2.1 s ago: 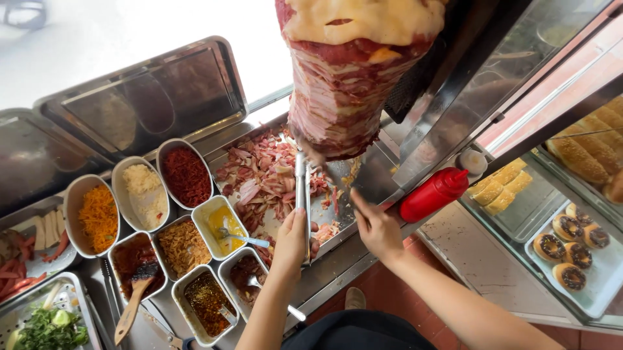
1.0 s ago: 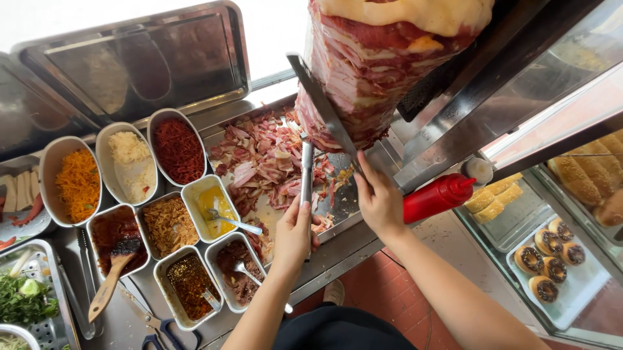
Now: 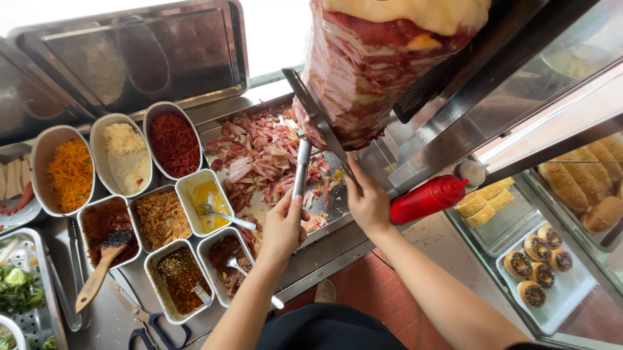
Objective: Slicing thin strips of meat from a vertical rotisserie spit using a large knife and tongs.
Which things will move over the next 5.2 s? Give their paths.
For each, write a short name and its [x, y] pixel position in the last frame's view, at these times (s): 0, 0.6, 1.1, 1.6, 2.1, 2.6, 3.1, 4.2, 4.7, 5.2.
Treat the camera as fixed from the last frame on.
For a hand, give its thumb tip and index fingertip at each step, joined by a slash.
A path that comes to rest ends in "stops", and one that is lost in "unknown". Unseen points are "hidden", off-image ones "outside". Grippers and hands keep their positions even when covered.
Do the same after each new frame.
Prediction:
long carving knife: [323, 130] [314, 120] [318, 134] [324, 183] [341, 146] [392, 110] [313, 193] [367, 69] [368, 27] [336, 20]
metal serving tongs: [299, 185] [297, 184] [296, 188] [271, 195] [311, 181] [304, 159] [261, 199] [285, 137] [279, 127] [287, 118]
layered meat cone on spit: [372, 58] [372, 58] [372, 58] [372, 58] [372, 58] [370, 53] [361, 48] stops
left hand: [295, 198]/[296, 187] [292, 196]/[292, 185] [291, 198]/[292, 187] [276, 210]/[270, 197] [311, 207]/[305, 183] [309, 179]/[303, 156] [263, 215]/[260, 191] [289, 156]/[282, 134] [281, 151]/[273, 126] [289, 144]/[282, 116]
right hand: [345, 178]/[347, 158] [335, 174]/[337, 153] [337, 185]/[339, 163] [350, 228]/[346, 206] [364, 210]/[376, 187] [400, 190]/[427, 161] [347, 223]/[334, 208] [385, 153]/[395, 121] [385, 114]/[395, 79] [360, 116]/[365, 85]

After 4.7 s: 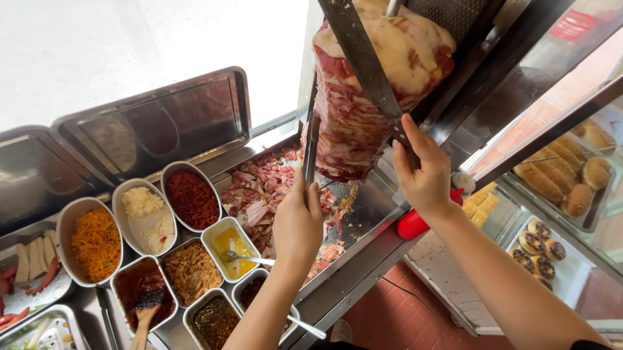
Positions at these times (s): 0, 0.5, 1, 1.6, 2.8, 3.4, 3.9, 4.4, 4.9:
long carving knife: [374, 82] [348, 80] [334, 73] [333, 92] [344, 118] [321, 79] [318, 85] [329, 112] [320, 110]
metal serving tongs: [309, 167] [317, 159] [315, 159] [315, 160] [312, 158] [313, 158] [314, 160] [307, 165] [294, 178]
left hand: [316, 187]/[301, 168] [324, 180]/[310, 158] [325, 180]/[311, 157] [325, 181]/[311, 159] [320, 181]/[307, 158] [321, 183]/[307, 159] [320, 184]/[306, 162] [313, 184]/[297, 164] [301, 193]/[287, 177]
right hand: [397, 143]/[403, 116] [376, 148]/[380, 124] [371, 143]/[370, 119] [368, 160]/[367, 138] [375, 176]/[375, 156] [359, 149]/[355, 126] [359, 151]/[353, 128] [363, 168]/[359, 144] [352, 169]/[349, 145]

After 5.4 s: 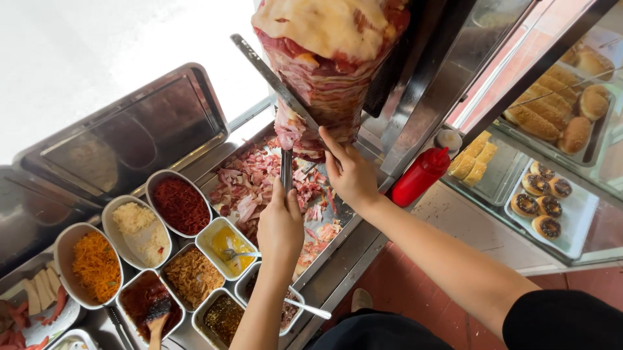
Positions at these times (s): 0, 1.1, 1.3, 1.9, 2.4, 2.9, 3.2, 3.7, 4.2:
long carving knife: [288, 97] [305, 125] [321, 148] [304, 127] [303, 135] [303, 134] [327, 172] [334, 185] [340, 200]
metal serving tongs: [286, 181] [288, 191] [288, 193] [291, 191] [291, 194] [292, 194] [294, 197] [293, 204] [271, 219]
left hand: [293, 193]/[280, 179] [288, 199]/[285, 196] [288, 200]/[286, 196] [290, 203]/[287, 197] [290, 203]/[287, 197] [291, 204]/[288, 195] [293, 205]/[289, 198] [293, 209]/[290, 201] [279, 244]/[265, 222]
right hand: [329, 153]/[321, 129] [336, 177]/[332, 157] [350, 192]/[347, 174] [336, 172]/[333, 152] [335, 180]/[330, 160] [338, 177]/[332, 159] [360, 209]/[353, 191] [364, 221]/[355, 201] [372, 237]/[363, 216]

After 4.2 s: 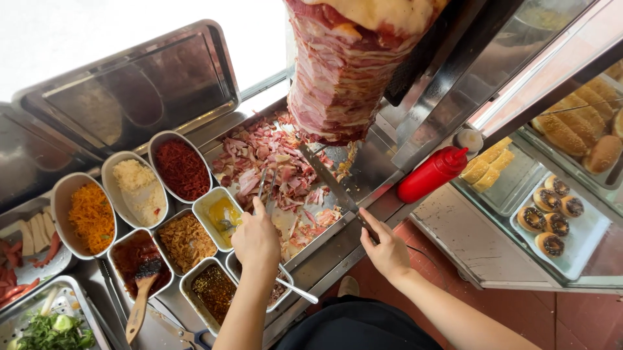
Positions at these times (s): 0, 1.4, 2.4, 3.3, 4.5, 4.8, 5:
long carving knife: [337, 189] [361, 111] [343, 47] [306, 15] [291, 39] [325, 78] [290, 35]
metal serving tongs: [264, 198] [333, 161] [305, 153] [302, 153] [278, 123] [282, 124] [282, 129]
left hand: [268, 225]/[257, 201] [342, 185]/[326, 168] [314, 172]/[299, 157] [306, 180]/[292, 160] [287, 147]/[274, 129] stops
right hand: [363, 231]/[358, 208] [398, 182]/[414, 148] [373, 123]/[378, 94] [347, 100]/[349, 72] [344, 113]/[333, 90] [366, 135]/[360, 115] [342, 107]/[333, 84]

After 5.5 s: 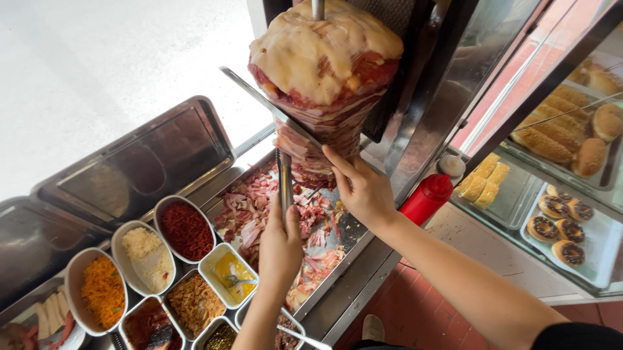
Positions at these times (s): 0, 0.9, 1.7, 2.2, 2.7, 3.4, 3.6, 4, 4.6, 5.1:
long carving knife: [284, 119] [302, 136] [322, 186] [306, 139] [297, 137] [325, 172] [318, 170] [332, 192] [331, 193] [334, 196]
metal serving tongs: [285, 192] [293, 219] [281, 216] [286, 209] [294, 207] [297, 212] stops
left hand: [298, 207]/[281, 189] [298, 229]/[296, 215] [292, 229]/[280, 220] [296, 222]/[287, 209] [301, 223]/[295, 209] [304, 224]/[298, 214] stops
right hand: [336, 168]/[323, 149] [346, 177]/[335, 156] [350, 223]/[342, 201] [339, 187]/[334, 164] [328, 180]/[325, 159] [350, 210]/[347, 191] [344, 203]/[341, 184] [358, 226]/[356, 209] [358, 226]/[354, 209] [362, 229]/[356, 210]

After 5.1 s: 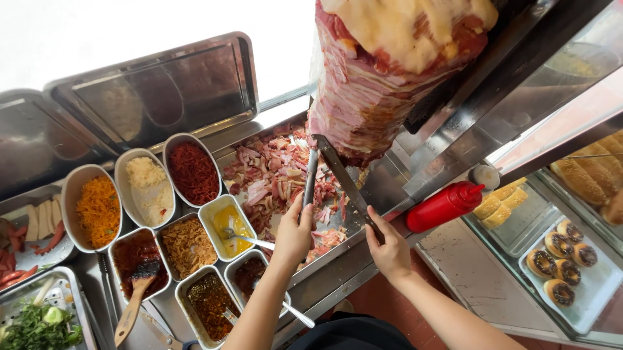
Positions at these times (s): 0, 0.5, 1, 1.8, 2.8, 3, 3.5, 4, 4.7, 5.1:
long carving knife: [349, 187] [337, 205] [331, 206] [351, 192] [353, 226] [355, 231] [346, 242] [342, 248] [352, 235] [346, 200]
metal serving tongs: [308, 192] [298, 194] [282, 211] [305, 207] [293, 236] [289, 243] [283, 262] [284, 260] [281, 243] [311, 220]
left hand: [308, 207]/[306, 194] [301, 209]/[300, 192] [289, 224]/[286, 213] [301, 209]/[305, 200] [304, 254]/[279, 240] [299, 257]/[271, 247] [287, 275]/[285, 264] [290, 275]/[287, 268] [282, 261]/[279, 247] [313, 235]/[318, 224]
right hand: [368, 228]/[367, 207] [369, 249]/[366, 227] [357, 250]/[357, 226] [373, 234]/[370, 212] [383, 272]/[381, 246] [387, 277]/[383, 251] [387, 278]/[378, 253] [380, 281]/[370, 255] [382, 274]/[375, 244] [379, 250]/[383, 226]

